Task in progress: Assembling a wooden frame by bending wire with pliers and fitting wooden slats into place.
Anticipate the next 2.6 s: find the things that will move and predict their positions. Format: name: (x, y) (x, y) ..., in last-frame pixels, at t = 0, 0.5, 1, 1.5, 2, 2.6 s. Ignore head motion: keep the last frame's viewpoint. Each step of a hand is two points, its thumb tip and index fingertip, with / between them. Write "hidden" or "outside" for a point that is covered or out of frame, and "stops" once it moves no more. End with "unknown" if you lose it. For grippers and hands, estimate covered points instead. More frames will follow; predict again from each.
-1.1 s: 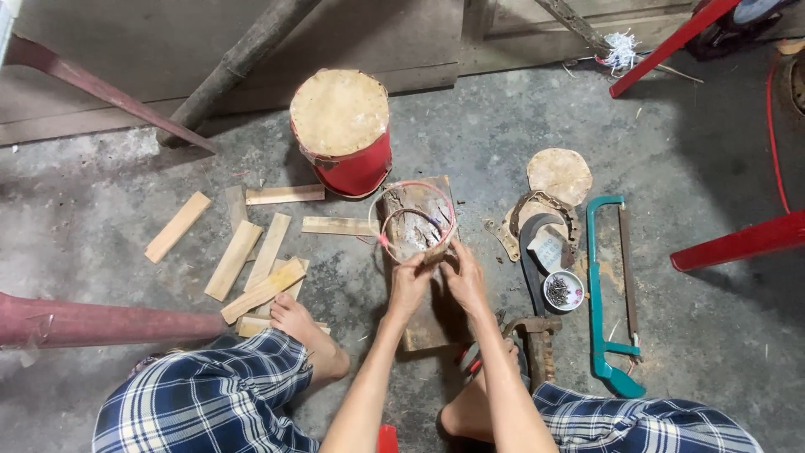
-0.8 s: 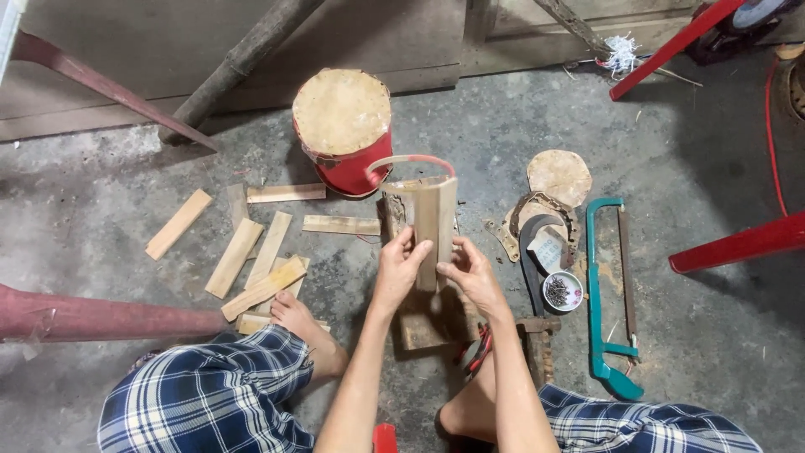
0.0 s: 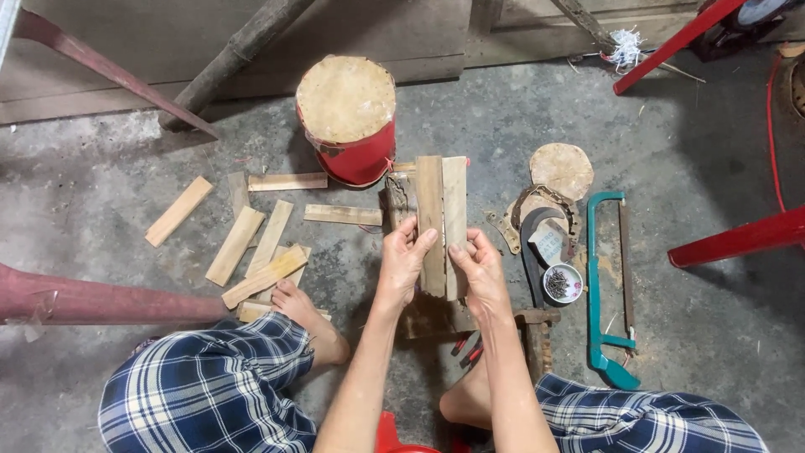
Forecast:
wooden slat frame with wire hoops: (438, 224) (445, 217) (433, 226) (446, 237) (430, 240) (470, 235)
left hand: (440, 229)/(435, 213) (434, 234)/(415, 209) (420, 235)/(430, 221) (434, 256)/(448, 248) (432, 262)/(403, 244) (409, 257)/(420, 253)
right hand: (448, 243)/(452, 235) (455, 245)/(457, 237) (444, 265)/(447, 258) (482, 254)/(464, 241) (451, 235)/(438, 243) (545, 223)/(530, 235)

